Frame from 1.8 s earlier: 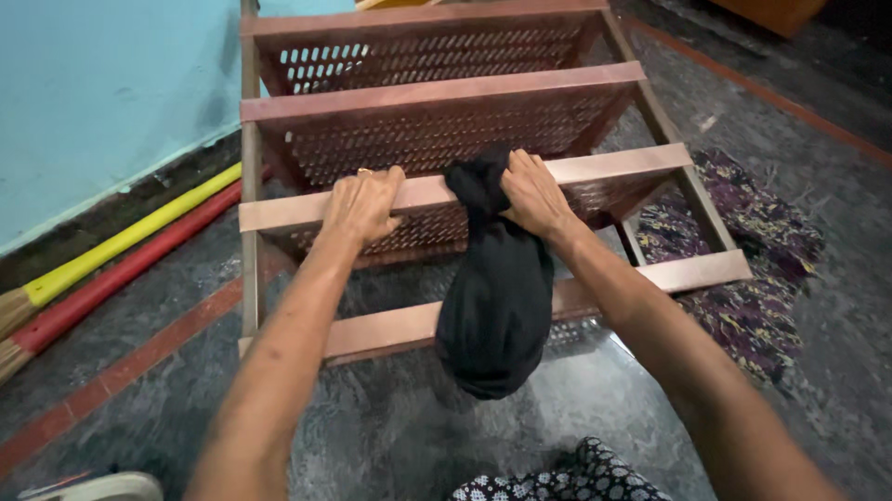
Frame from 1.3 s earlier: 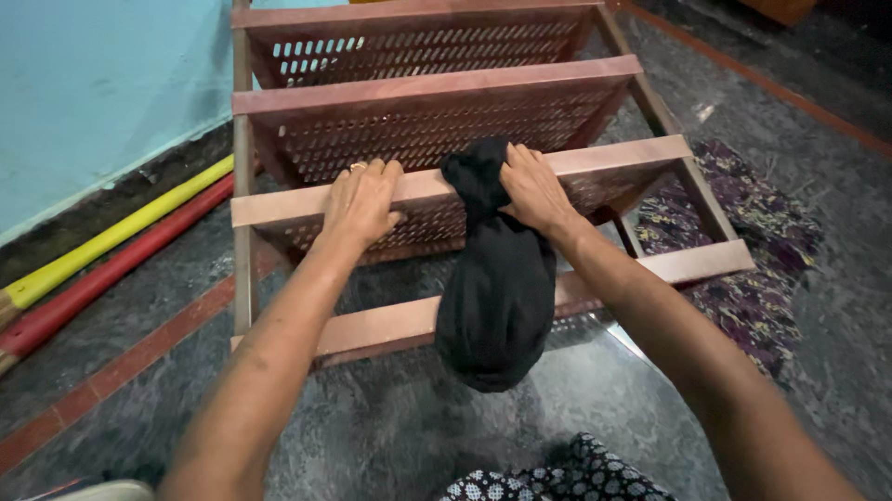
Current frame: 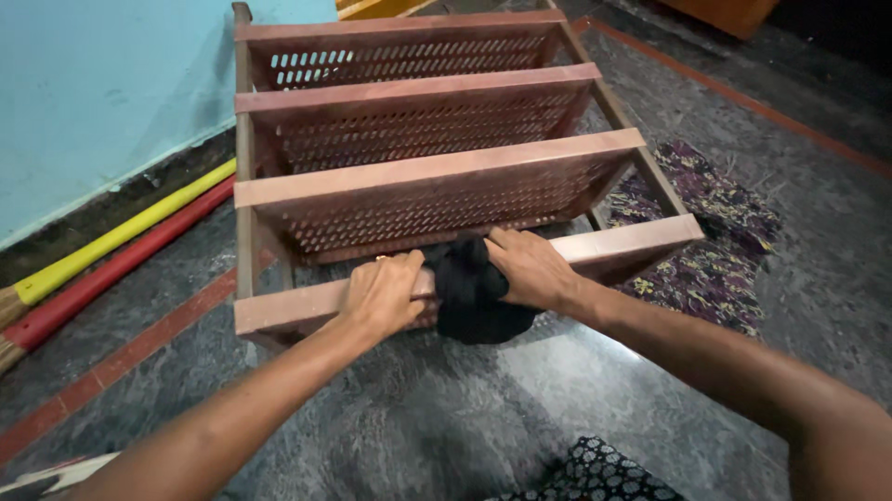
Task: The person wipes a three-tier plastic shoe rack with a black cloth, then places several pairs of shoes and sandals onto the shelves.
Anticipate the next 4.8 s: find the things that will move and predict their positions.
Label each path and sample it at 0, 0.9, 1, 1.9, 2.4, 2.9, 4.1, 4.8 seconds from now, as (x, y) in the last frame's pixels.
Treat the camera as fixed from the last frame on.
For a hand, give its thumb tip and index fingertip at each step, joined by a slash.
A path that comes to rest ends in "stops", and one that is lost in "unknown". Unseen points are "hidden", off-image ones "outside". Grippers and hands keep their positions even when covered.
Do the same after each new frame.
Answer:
pink plastic shoe rack: (439, 174) (464, 177) (463, 179) (461, 141) (468, 70) (468, 23) (467, 11) (415, 49)
black cloth: (477, 292) (502, 211) (507, 198) (499, 56) (408, 11) (356, 35) outside outside
left hand: (420, 299)/(412, 267) (454, 212)/(407, 168) (454, 195)/(405, 152) outside outside outside outside outside
right hand: (488, 286)/(478, 249) (515, 197)/(494, 137) (519, 185)/(492, 113) outside (436, 10)/outside (382, 167)/(335, 29) (418, 60)/(413, 13) outside

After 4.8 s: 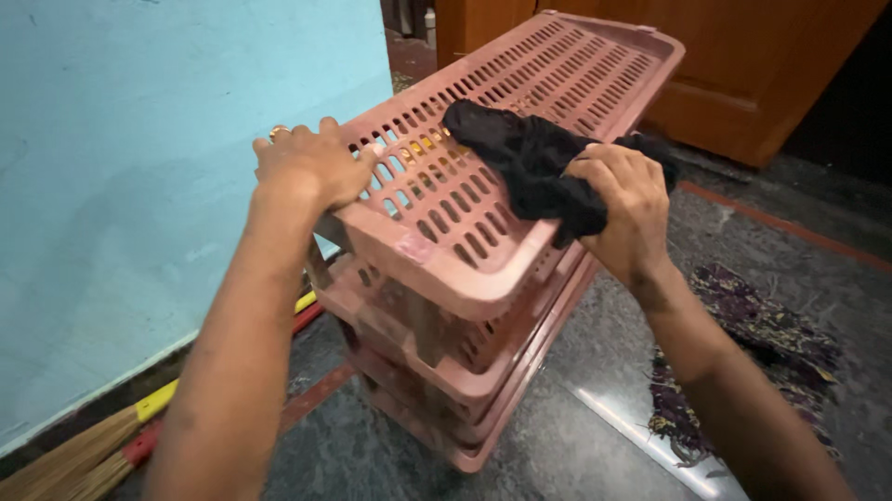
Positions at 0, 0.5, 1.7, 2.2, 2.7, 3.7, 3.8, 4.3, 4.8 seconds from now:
pink plastic shoe rack: (467, 244) (522, 260) (564, 256) (622, 238) (587, 237) (548, 230) (539, 225) (492, 242) (453, 249)
black cloth: (551, 164) (628, 171) (588, 244) (736, 211) (787, 160) (689, 215) (687, 211) (682, 200) (654, 182)
left hand: (376, 148)/(326, 140) (465, 179)/(417, 190) (477, 147)/(505, 161) (582, 163)/(580, 194) (683, 234)/(657, 233) (496, 153)/(490, 162) (494, 156)/(484, 166) (467, 177)/(456, 179) (439, 187)/(424, 189)
right hand: (567, 204)/(571, 172) (671, 222)/(657, 158) (550, 260)/(583, 237) (733, 217)/(777, 194) (813, 158)/(826, 116) (572, 195)/(600, 153) (586, 193)/(606, 147) (591, 195)/(617, 159) (570, 181)/(593, 149)

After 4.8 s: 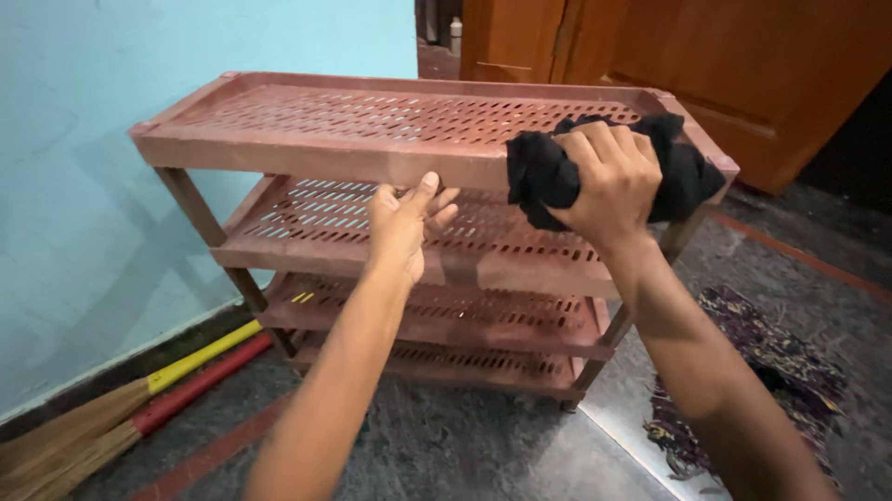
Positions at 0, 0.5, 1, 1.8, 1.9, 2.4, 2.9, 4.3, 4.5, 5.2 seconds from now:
pink plastic shoe rack: (439, 230) (446, 234) (463, 229) (445, 239) (434, 243) (383, 227) (337, 218) (339, 216) (342, 217) (321, 226)
black cloth: (613, 173) (573, 170) (551, 162) (547, 171) (540, 172) (519, 143) (473, 144) (470, 199) stops
left hand: (432, 175)/(420, 178) (301, 221)/(248, 225) (303, 245)/(292, 243) (295, 257)/(289, 260) (283, 268)/(278, 271) (242, 287)/(228, 291) (219, 280)/(217, 286) (241, 280)/(141, 352) (266, 259)/(175, 273) (431, 217)/(412, 210)
right hand: (541, 170)/(559, 142) (483, 198)/(463, 132) (455, 143)/(440, 120) (452, 149)/(439, 131) (442, 151)/(428, 133) (430, 145)/(412, 122) (425, 209)/(402, 186) (452, 217)/(435, 194) (451, 215)/(435, 193) (461, 215)/(445, 192)

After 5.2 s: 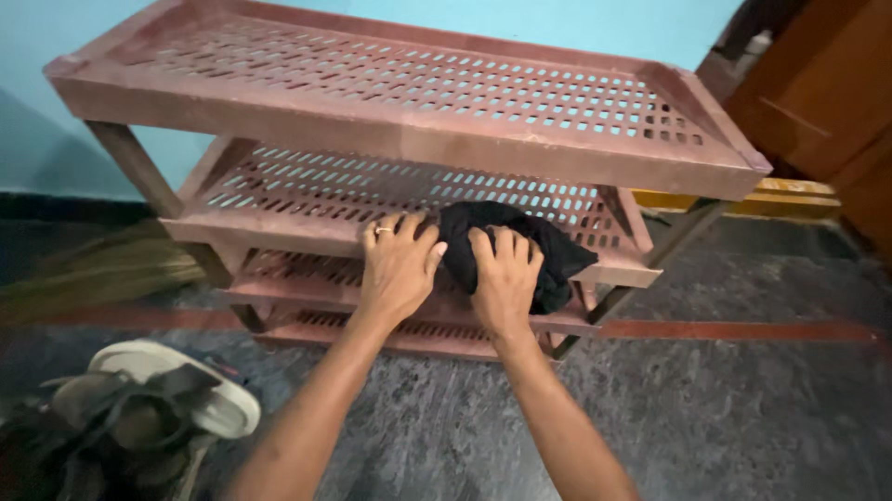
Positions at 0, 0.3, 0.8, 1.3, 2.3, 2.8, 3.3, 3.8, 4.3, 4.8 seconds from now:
pink plastic shoe rack: (411, 188) (422, 192) (429, 192) (430, 192) (454, 177) stops
black cloth: (516, 250) (517, 251) (516, 242) (530, 238) (435, 435) stops
brown sandal with black straps: outside outside outside outside outside outside outside outside outside (60, 268)
brown sandal with black straps: hidden hidden hidden hidden outside outside (29, 377) (51, 368) (176, 271) (346, 232)
left hand: (444, 246)/(436, 227) (446, 252)/(440, 236) (446, 252)/(438, 237) (431, 249)/(431, 231) (288, 387)/(284, 370) outside outside outside outside (199, 304)/(169, 280)
right hand: (482, 260)/(474, 229) (481, 258)/(477, 233) (480, 260)/(474, 234) (463, 272)/(466, 240) (295, 379)/(297, 354) outside outside (12, 470)/outside (149, 401)/(131, 358) (326, 329)/(299, 276)

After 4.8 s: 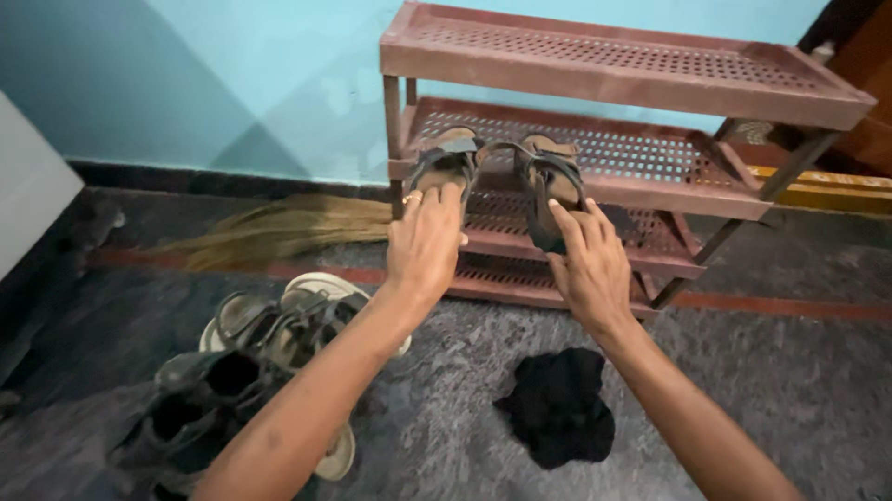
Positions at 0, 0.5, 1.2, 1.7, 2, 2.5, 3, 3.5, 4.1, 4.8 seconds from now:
brown sandal with black straps: (446, 170) (445, 127) (444, 120) (448, 124) (446, 127) (446, 127) (459, 119) stops
brown sandal with black straps: (552, 186) (531, 133) (573, 132) (504, 131) (503, 135) (498, 132) (516, 126) stops
grey-green strapped sandal: (318, 331) (318, 331) (318, 331) (318, 331) (318, 331) (318, 331) (318, 331) (318, 331) (318, 331) (339, 334)
left hand: (459, 231)/(450, 207) (475, 160)/(470, 141) (467, 124)/(463, 103) (456, 156)/(425, 109) (450, 156)/(424, 109) (452, 154)/(429, 117) (450, 184)/(432, 139) (408, 262)/(410, 231) (304, 358)/(291, 346) (334, 377)/(325, 362)
right hand: (553, 257)/(555, 204) (536, 189)/(519, 147) (571, 155)/(566, 115) (506, 162)/(524, 109) (506, 165)/(520, 118) (494, 176)/(492, 117) (480, 193)/(488, 147) (433, 274)/(426, 232) (354, 371)/(342, 324) (368, 381)/(348, 332)

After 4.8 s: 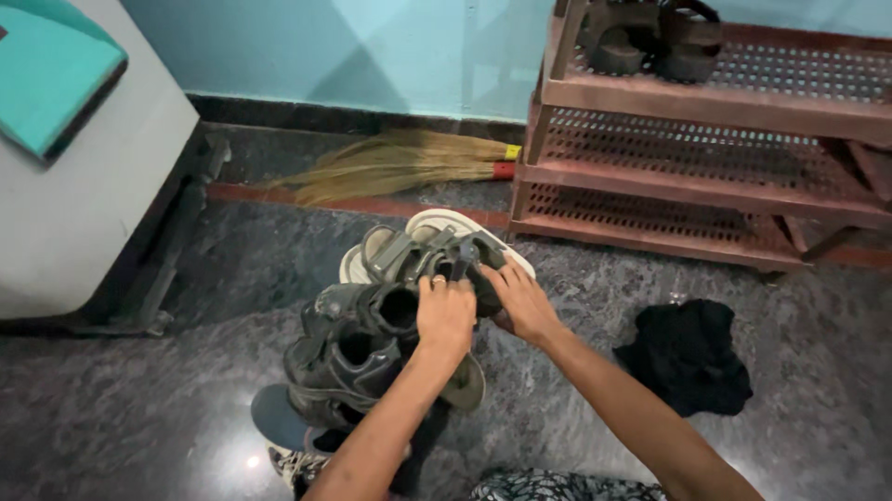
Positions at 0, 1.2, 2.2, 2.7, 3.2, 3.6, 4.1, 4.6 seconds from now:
brown sandal with black straps: (689, 43) (689, 43) (689, 43) (689, 43) (689, 43) (694, 25) (675, 14) (675, 14)
grey-green strapped sandal: (404, 262) (729, 179) (825, 51) (766, 38) (738, 35) stops
grey-green strapped sandal: (474, 267) (820, 88) (854, 54) (837, 55) (814, 57) (796, 57) (779, 36) (779, 36)
left hand: (470, 309)/(461, 294) (794, 259)/(791, 152) outside (842, 95)/outside (801, 49)/outside (699, 48)/outside (736, 79)/(776, 23) (671, 196)/(720, 144)
right hand: (498, 315)/(482, 265) (874, 189)/outside outside outside outside outside (872, 90)/outside (784, 146)/(811, 96)

